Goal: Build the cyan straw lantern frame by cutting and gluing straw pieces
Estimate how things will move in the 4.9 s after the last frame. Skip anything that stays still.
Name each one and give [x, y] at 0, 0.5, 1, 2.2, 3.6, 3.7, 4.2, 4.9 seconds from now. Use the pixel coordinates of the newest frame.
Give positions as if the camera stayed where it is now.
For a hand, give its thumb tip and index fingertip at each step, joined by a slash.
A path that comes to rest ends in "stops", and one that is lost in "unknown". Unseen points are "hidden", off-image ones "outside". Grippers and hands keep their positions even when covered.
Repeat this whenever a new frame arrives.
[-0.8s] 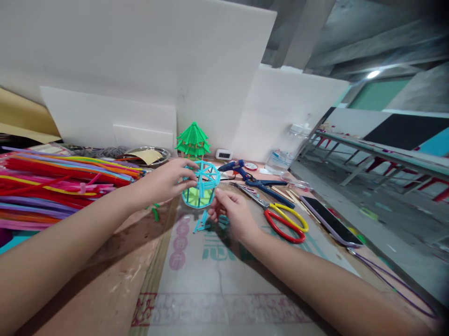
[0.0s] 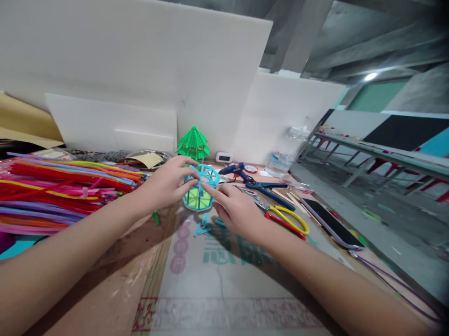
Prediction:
blue hot glue gun: [236, 170] [236, 170] [236, 170] [236, 170] [231, 167] [229, 165] [242, 158] [250, 170]
left hand: [198, 181]/[200, 181] [191, 178]/[196, 173] [189, 176]/[196, 171] [185, 183]/[192, 162] [199, 205]/[196, 191] [199, 206]/[195, 194] [193, 198]/[196, 183] [194, 197]/[191, 191]
right hand: [217, 203]/[202, 187] [240, 173]/[240, 177] [255, 179]/[252, 178] [254, 187]/[251, 184] [235, 177]/[236, 172] [234, 176]/[234, 173] [240, 168]/[241, 171] [244, 178]/[243, 183]

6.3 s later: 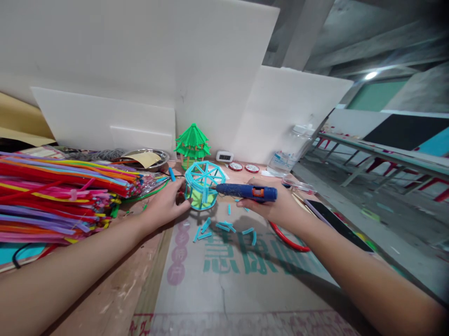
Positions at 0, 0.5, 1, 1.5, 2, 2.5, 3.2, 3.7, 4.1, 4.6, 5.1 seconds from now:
blue hot glue gun: [248, 192] [247, 193] [245, 194] [247, 192] [246, 194] [247, 192] [246, 193] [246, 191] [243, 199] [251, 157] [233, 166]
right hand: [236, 202]/[249, 201] [235, 203]/[245, 200] [234, 206]/[243, 202] [235, 203]/[243, 200] [234, 205]/[243, 200] [235, 203]/[245, 201] [234, 204]/[245, 201] [235, 201]/[246, 200] [236, 209]/[246, 204] [243, 164]/[244, 164] [229, 174]/[233, 174]

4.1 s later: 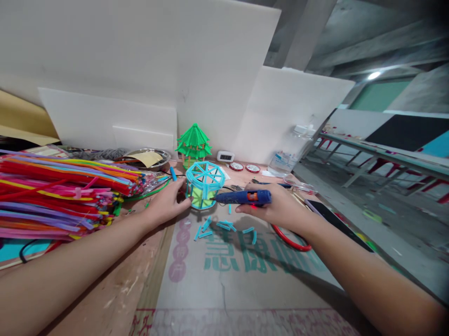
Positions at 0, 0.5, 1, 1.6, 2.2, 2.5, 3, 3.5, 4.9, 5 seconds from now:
blue hot glue gun: [244, 198] [253, 157] [234, 166] stops
short cyan straw piece: [226, 222] [226, 222] [226, 222] [223, 206] [219, 188] [221, 185] [214, 189] [212, 189] [208, 190] [208, 190]
right hand: [237, 208]/[247, 204] [244, 164]/[245, 164] [230, 174]/[234, 174] [221, 220]/[217, 221] [221, 194]/[221, 191] [220, 191]/[220, 197] [215, 189]/[216, 198] [213, 190]/[213, 201] [208, 193]/[209, 202] [208, 193]/[210, 202]

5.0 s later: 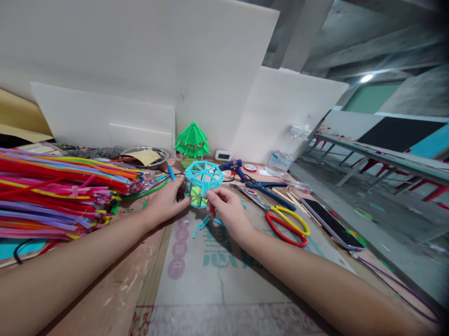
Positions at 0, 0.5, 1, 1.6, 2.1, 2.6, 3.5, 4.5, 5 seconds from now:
right hand: [207, 192]/[208, 201] [215, 189]/[214, 187] [210, 197]/[207, 184] [210, 199]/[208, 187] [225, 180]/[218, 175] [225, 187]/[213, 188] [254, 164]/[252, 166] [237, 167]/[237, 176] [227, 191]/[221, 188]

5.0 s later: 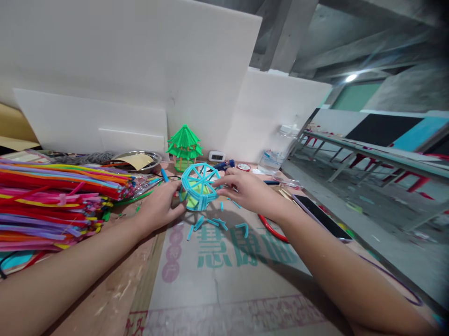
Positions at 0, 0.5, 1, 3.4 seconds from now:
right hand: [218, 192]/[213, 189] [234, 161]/[234, 168] [228, 191]/[227, 188] [231, 175]/[229, 169]

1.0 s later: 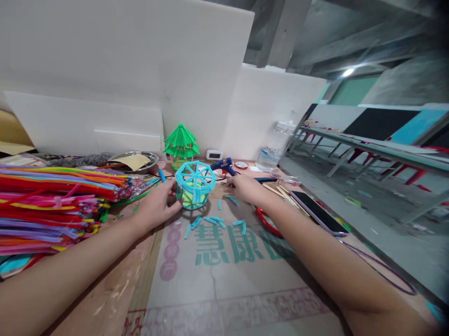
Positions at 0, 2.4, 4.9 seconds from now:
blue hot glue gun: [224, 165] [221, 163] [223, 177]
right hand: [225, 189]/[224, 187] [229, 173]/[227, 167] [223, 189]/[224, 193]

